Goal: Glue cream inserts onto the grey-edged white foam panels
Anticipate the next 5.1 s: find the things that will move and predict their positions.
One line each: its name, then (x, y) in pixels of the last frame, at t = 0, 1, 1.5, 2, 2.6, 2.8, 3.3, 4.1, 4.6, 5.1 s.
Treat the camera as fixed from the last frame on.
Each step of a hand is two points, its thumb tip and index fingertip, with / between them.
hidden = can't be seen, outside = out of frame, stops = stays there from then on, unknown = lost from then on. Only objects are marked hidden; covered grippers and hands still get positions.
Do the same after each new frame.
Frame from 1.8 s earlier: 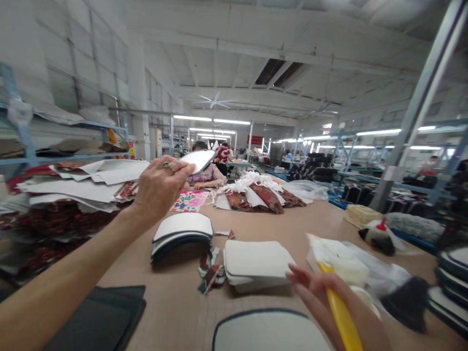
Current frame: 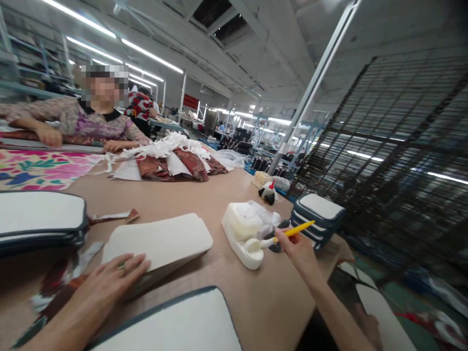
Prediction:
yellow-handled glue brush: (288, 233) (284, 275) (195, 208) (152, 214) (157, 230) (129, 246) (233, 216) (145, 319) (243, 304) outside
left hand: (120, 282)/(148, 266) (117, 286)/(148, 269) (104, 304)/(145, 271) (113, 304)/(147, 269) (113, 248)/(128, 230) (111, 251)/(127, 232) (115, 258)/(136, 244) outside outside outside
right hand: (275, 229)/(274, 235) (275, 271)/(268, 268) (183, 211)/(185, 216) (143, 218)/(144, 222) (141, 234)/(145, 240) (113, 253)/(118, 261) (221, 222)/(223, 225) (117, 339)/(128, 340) (213, 325)/(218, 320) outside

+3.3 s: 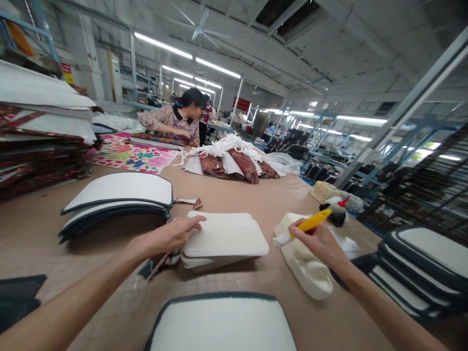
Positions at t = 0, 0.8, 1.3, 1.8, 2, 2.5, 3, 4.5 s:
yellow-handled glue brush: (304, 226) (231, 297) (342, 340) outside outside outside (422, 330) outside
cream insert sheet: (225, 235) (225, 235) (225, 235) (225, 235) (225, 235) (225, 235) (225, 235) outside
left hand: (196, 233)/(208, 226) outside outside/(201, 350) outside/(197, 336) outside/(196, 329) outside/(197, 319) (203, 263)/(213, 246) outside/(144, 319)
right hand: (289, 229)/(289, 232) (212, 303)/(216, 307) (301, 342)/(300, 338) outside outside outside (385, 314)/(361, 300) outside/(335, 289)

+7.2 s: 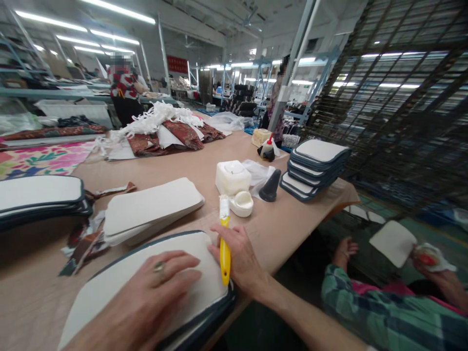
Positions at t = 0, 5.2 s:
yellow-handled glue brush: (225, 242) outside
right hand: (212, 247)/(209, 233) outside

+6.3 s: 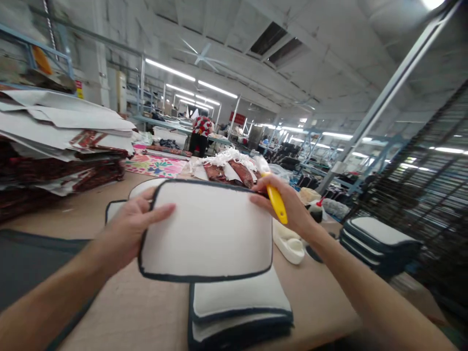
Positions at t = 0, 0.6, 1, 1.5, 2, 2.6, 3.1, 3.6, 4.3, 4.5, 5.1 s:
yellow-handled glue brush: (275, 200) (285, 231) (276, 200) (220, 194) (222, 196) (266, 200) (241, 201) (234, 209) (279, 199) (271, 212) (235, 232)
grey-edged white foam panel: (208, 230) (239, 279) stops
left hand: (184, 211)/(181, 190) (215, 248)/(222, 248) (215, 232)/(223, 229) (216, 235)/(223, 228) (213, 234)/(223, 228) (209, 230)/(221, 228) (212, 209)/(218, 203) (211, 215)/(222, 210) (217, 218)/(229, 219) (226, 277)/(241, 271) unknown
right hand: (248, 198)/(254, 195) (277, 227)/(270, 215) (265, 196)/(262, 198) (215, 193)/(215, 198) (218, 196)/(218, 200) (258, 199)/(260, 203) (235, 200)/(234, 205) (230, 210)/(231, 214) (270, 202)/(268, 205) (258, 211)/(257, 215) (227, 234)/(229, 240)

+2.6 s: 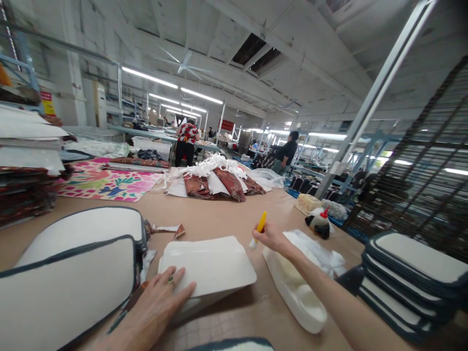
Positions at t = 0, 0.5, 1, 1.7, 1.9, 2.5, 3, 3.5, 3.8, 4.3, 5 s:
yellow-handled glue brush: (259, 229) (217, 247) (207, 260) (281, 239) (271, 296) outside outside hidden outside outside (249, 264)
left hand: (169, 298)/(192, 286) (173, 260)/(187, 244) (170, 272)/(192, 257) (169, 295)/(195, 289) outside unknown
right hand: (248, 228)/(252, 233) (206, 246)/(207, 254) (200, 264)/(203, 270) (265, 246)/(263, 249) (242, 297)/(241, 295) outside outside unknown

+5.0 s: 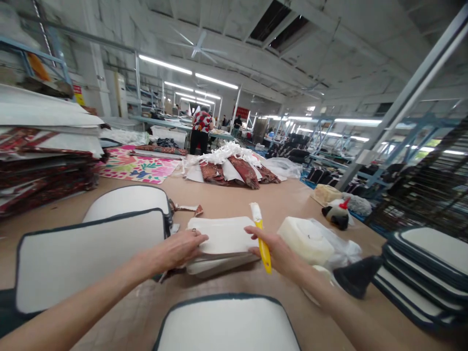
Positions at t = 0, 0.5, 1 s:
yellow-handled glue brush: (262, 239) (272, 220) hidden
cream insert sheet: (223, 235) (222, 218) (269, 335)
left hand: (198, 251)/(205, 249) (187, 218)/(186, 217) (156, 311)/(167, 249)
right hand: (252, 250)/(245, 233) (259, 226)/(256, 206) unknown

